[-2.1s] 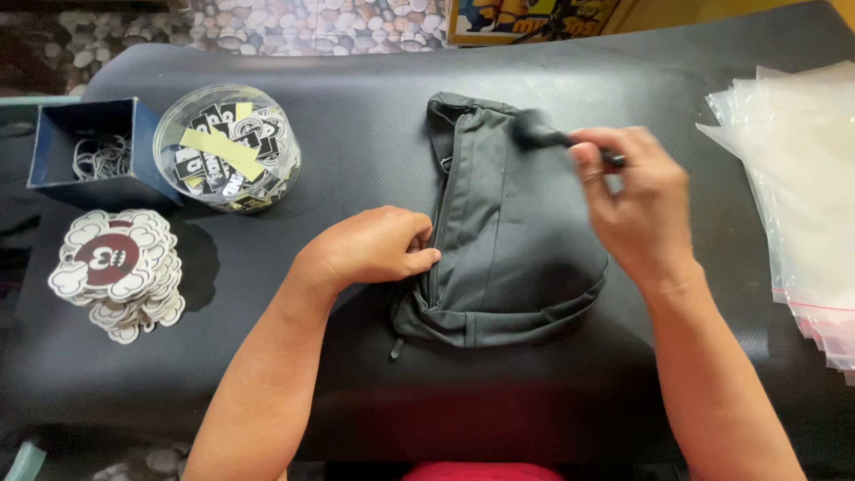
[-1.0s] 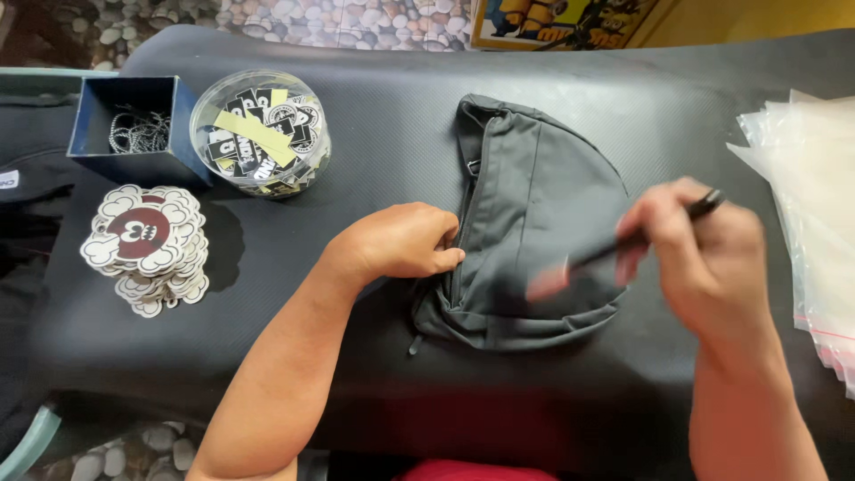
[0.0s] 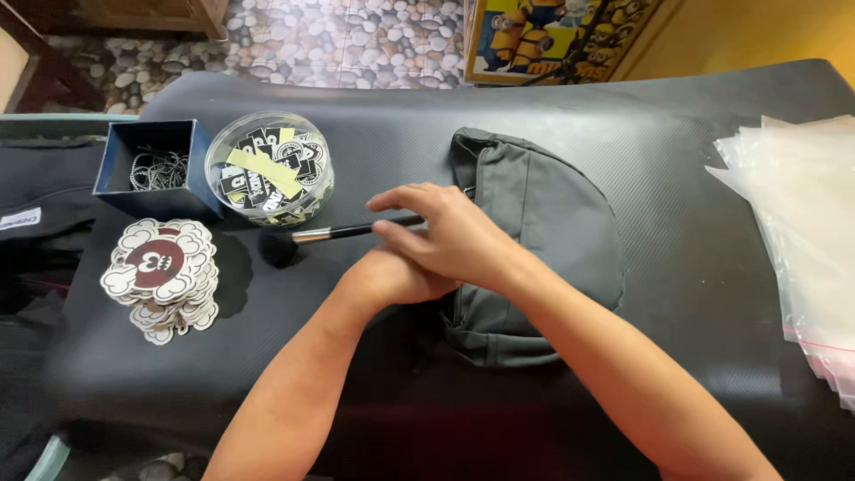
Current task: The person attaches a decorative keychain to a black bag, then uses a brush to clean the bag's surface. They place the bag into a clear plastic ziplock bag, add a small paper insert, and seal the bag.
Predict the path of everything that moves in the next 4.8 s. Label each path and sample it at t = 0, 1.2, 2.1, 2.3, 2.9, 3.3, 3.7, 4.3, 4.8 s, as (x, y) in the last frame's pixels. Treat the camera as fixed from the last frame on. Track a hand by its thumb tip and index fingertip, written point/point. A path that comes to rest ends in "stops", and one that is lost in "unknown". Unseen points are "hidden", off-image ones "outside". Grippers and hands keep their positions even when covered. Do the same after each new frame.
black fabric bag: (537, 238) (604, 252) (532, 293) (527, 309) (522, 305) (530, 306) (526, 318) (515, 314) (513, 310)
skull-and-bones keychain tag: hidden (467, 309) (495, 215) (507, 210) (500, 192) (507, 191) (506, 216) stops
clear plastic ziplock bag: (808, 240) (808, 240) (808, 240) (808, 240) (808, 240) (808, 240) (808, 240) (808, 240) outside
left hand: (456, 275)/(437, 275) (505, 277)/(520, 247) (490, 210)/(490, 201) (493, 216)/(482, 219) (483, 226)/(470, 240) (477, 232)/(465, 255) (477, 247)/(452, 276) (476, 246)/(446, 273) (471, 248)/(441, 276)
right hand: (382, 227)/(371, 210) (693, 271)/(749, 260) (570, 200)/(598, 139) (502, 269)/(504, 195) (513, 215)/(512, 202) (528, 181)/(520, 157) (591, 228)/(600, 213) outside outside

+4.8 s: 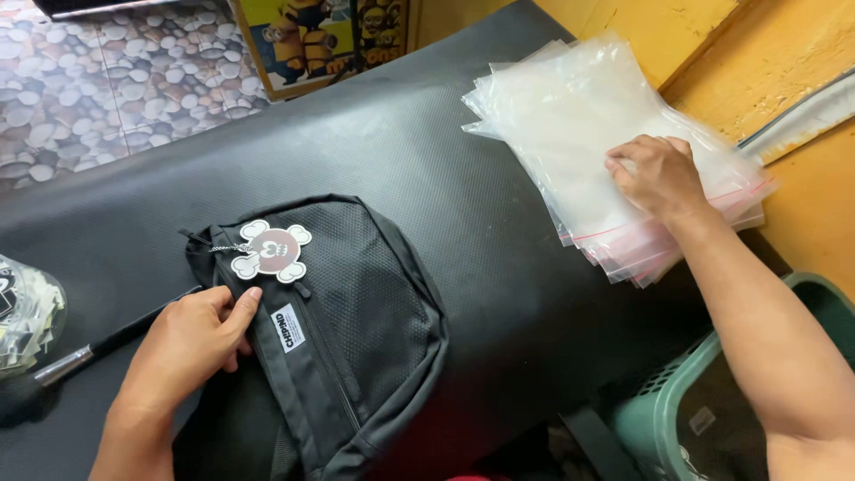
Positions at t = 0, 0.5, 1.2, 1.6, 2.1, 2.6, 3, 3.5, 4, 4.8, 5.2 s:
black fabric bag: (337, 334) (336, 336) (343, 344) (345, 332) (336, 378) (347, 318) (349, 332) (343, 351) (332, 355) (320, 366) (371, 365)
skull-and-bones keychain tag: (272, 251) (272, 251) (272, 251) (267, 243) (263, 303) (282, 257) (286, 241) (269, 264) (256, 271) (252, 270) (305, 270)
clear plastic ziplock bag: (617, 144) (567, 162) (422, 160) (422, 169) (315, 169) (199, 178) (199, 178) (216, 196) (270, 192) stops
left hand: (260, 298)/(236, 342) (257, 299)/(229, 336) (253, 322)/(238, 359) (245, 293)/(253, 293) (233, 381)/(233, 323) (240, 318)/(244, 285) (269, 296)/(272, 284) (266, 320)/(272, 304) (260, 327)/(266, 313) (240, 322)/(229, 332) (270, 320)/(263, 338)
right hand: (609, 164)/(610, 158) (587, 146)/(583, 143) (453, 200)/(455, 177) (444, 228)/(442, 214) (319, 219)/(325, 206) (350, 185)/(342, 175) (344, 146)/(345, 132) (292, 154)/(291, 145) (323, 129)/(340, 112) (414, 315)/(426, 262) (435, 324)/(440, 264)

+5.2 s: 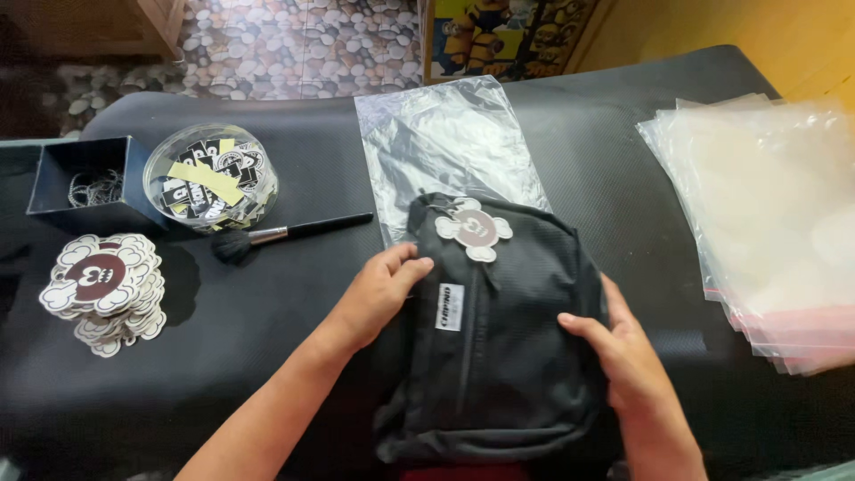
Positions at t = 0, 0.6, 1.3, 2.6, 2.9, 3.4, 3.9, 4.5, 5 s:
black fabric bag: (494, 331) (565, 331) (577, 336) (505, 356) (503, 348) (496, 326) (478, 307) (467, 260) (459, 233)
skull-and-bones keychain tag: (473, 228) (548, 228) (548, 234) (472, 247) (466, 227) (447, 211) (436, 198) (428, 166) (422, 145)
clear plastic ziplock bag: (452, 160) (449, 181) (446, 181) (451, 171) (452, 169) (459, 176) stops
left hand: (429, 259)/(417, 273) (427, 276)/(429, 287) (453, 255)/(435, 259) (464, 250)/(456, 251) (456, 259)/(474, 221) (461, 252)/(464, 267) (471, 266)/(494, 253) (465, 263)/(478, 268) (459, 274)/(477, 266)
right hand: (565, 319)/(580, 269) (633, 326)/(633, 286) (651, 341)/(633, 286) (564, 319)/(551, 296) (566, 315)/(561, 289) (565, 300)/(564, 282) (550, 304)/(554, 272) (551, 319)/(584, 265) (528, 287)/(563, 247)

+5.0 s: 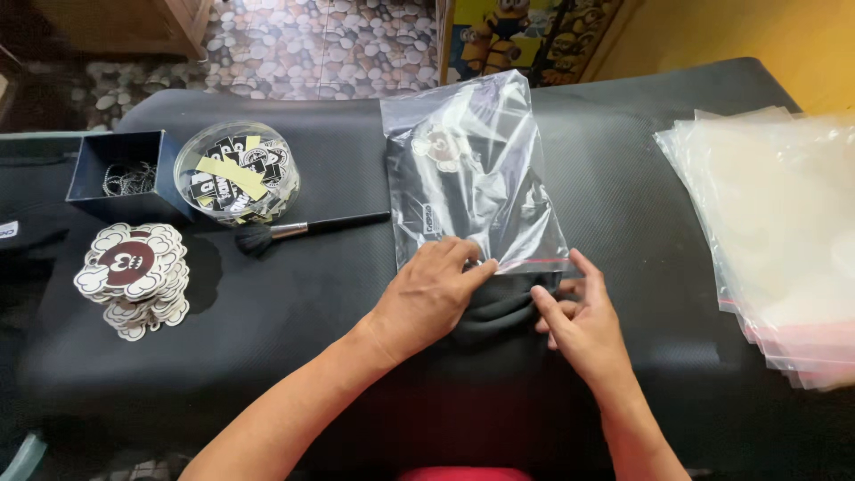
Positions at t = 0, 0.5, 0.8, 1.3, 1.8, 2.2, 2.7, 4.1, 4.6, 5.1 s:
black fabric bag: (474, 234) (477, 233) (479, 224) (474, 233) (472, 228) (469, 225) (471, 221) (464, 207) stops
skull-and-bones keychain tag: (441, 147) (446, 149) (450, 139) (441, 148) (440, 144) (437, 143) (432, 140) (418, 140) (426, 126) (429, 125)
clear plastic ziplock bag: (473, 178) (476, 181) (479, 186) (473, 208) (471, 207) (471, 206) (472, 203) (462, 199) stops
left hand: (474, 273)/(492, 266) (437, 353)/(412, 267) (438, 328)/(414, 270) (443, 341)/(408, 292) (410, 321)/(400, 288) (407, 310)/(403, 285) (404, 304)/(406, 300) (404, 300)/(406, 285) (388, 299)/(396, 281) (405, 303)/(397, 301)
right hand: (541, 290)/(576, 252) (544, 288)/(562, 235) (547, 298)/(563, 247) (534, 338)/(564, 274) (480, 340)/(502, 283) (478, 328)/(474, 313) (499, 310)/(503, 307) (441, 293)/(451, 299) (447, 322)/(444, 307) (492, 308)/(514, 259)

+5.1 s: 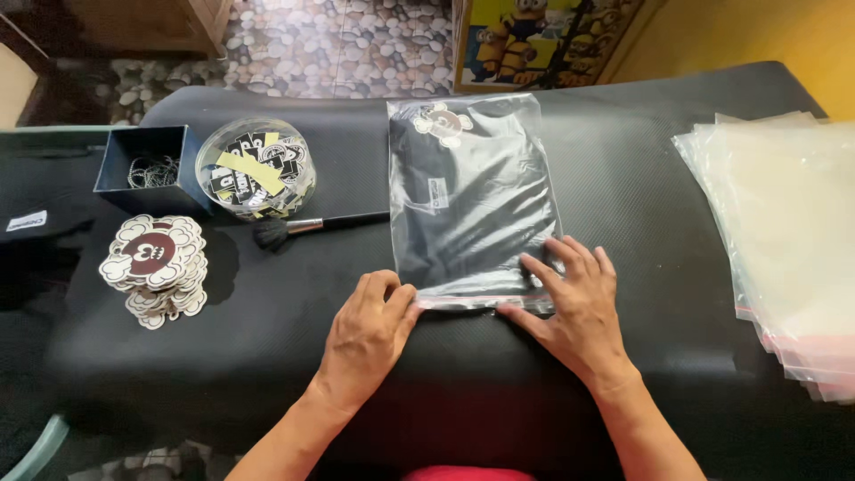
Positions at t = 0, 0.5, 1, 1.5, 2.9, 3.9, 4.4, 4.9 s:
clear plastic ziplock bag: (473, 203) (477, 212) (479, 218) (483, 219) (470, 222) (483, 217) stops
left hand: (415, 301)/(407, 298) (424, 311)/(416, 318) (419, 317)/(412, 333) (419, 313)/(410, 328) (418, 318)/(411, 329) (432, 311)/(430, 307) (427, 313)/(431, 310) (417, 304)/(426, 306)
right hand: (501, 309)/(524, 260) (518, 296)/(517, 289) (517, 304)/(513, 293) (414, 225)/(411, 181) (408, 124)/(420, 126) (455, 327)/(473, 287) (471, 296)/(480, 276) (538, 296)/(531, 284)

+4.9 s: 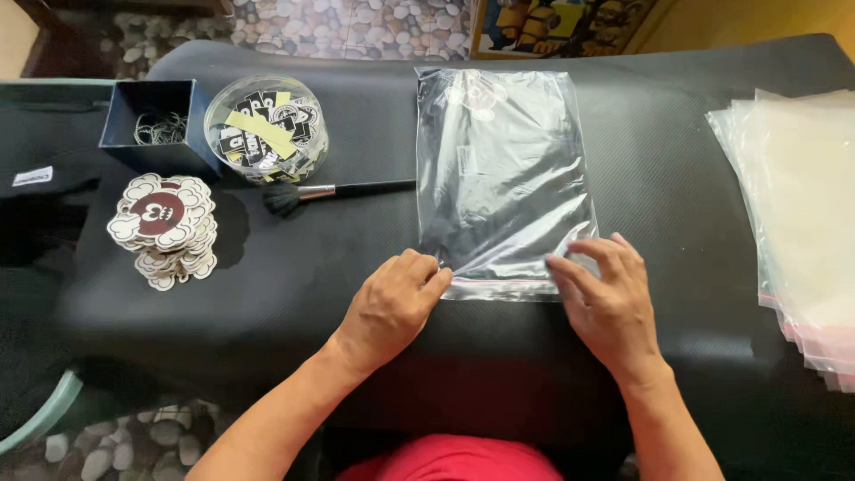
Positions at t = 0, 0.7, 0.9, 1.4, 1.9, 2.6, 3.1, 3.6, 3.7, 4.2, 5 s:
clear plastic ziplock bag: (505, 183) (505, 185) (505, 186) (505, 190) (505, 189) (504, 188) (493, 192) (489, 192) (486, 192) (479, 192) (476, 193)
left hand: (434, 275)/(442, 278) (437, 266)/(438, 241) (433, 267)/(433, 232) (418, 282)/(402, 297) (421, 285)/(407, 302) (418, 287)/(405, 302) (406, 291)/(402, 299) (406, 294)/(401, 300) stops
right hand: (558, 274)/(552, 260) (555, 292)/(541, 283) (552, 294)/(538, 283) (624, 268)/(629, 272) (603, 282)/(608, 307) (600, 288)/(605, 311) (490, 199)/(506, 207) (278, 147)/(279, 132) (281, 152)/(287, 133) (287, 142)/(295, 140) (275, 128)/(276, 121)

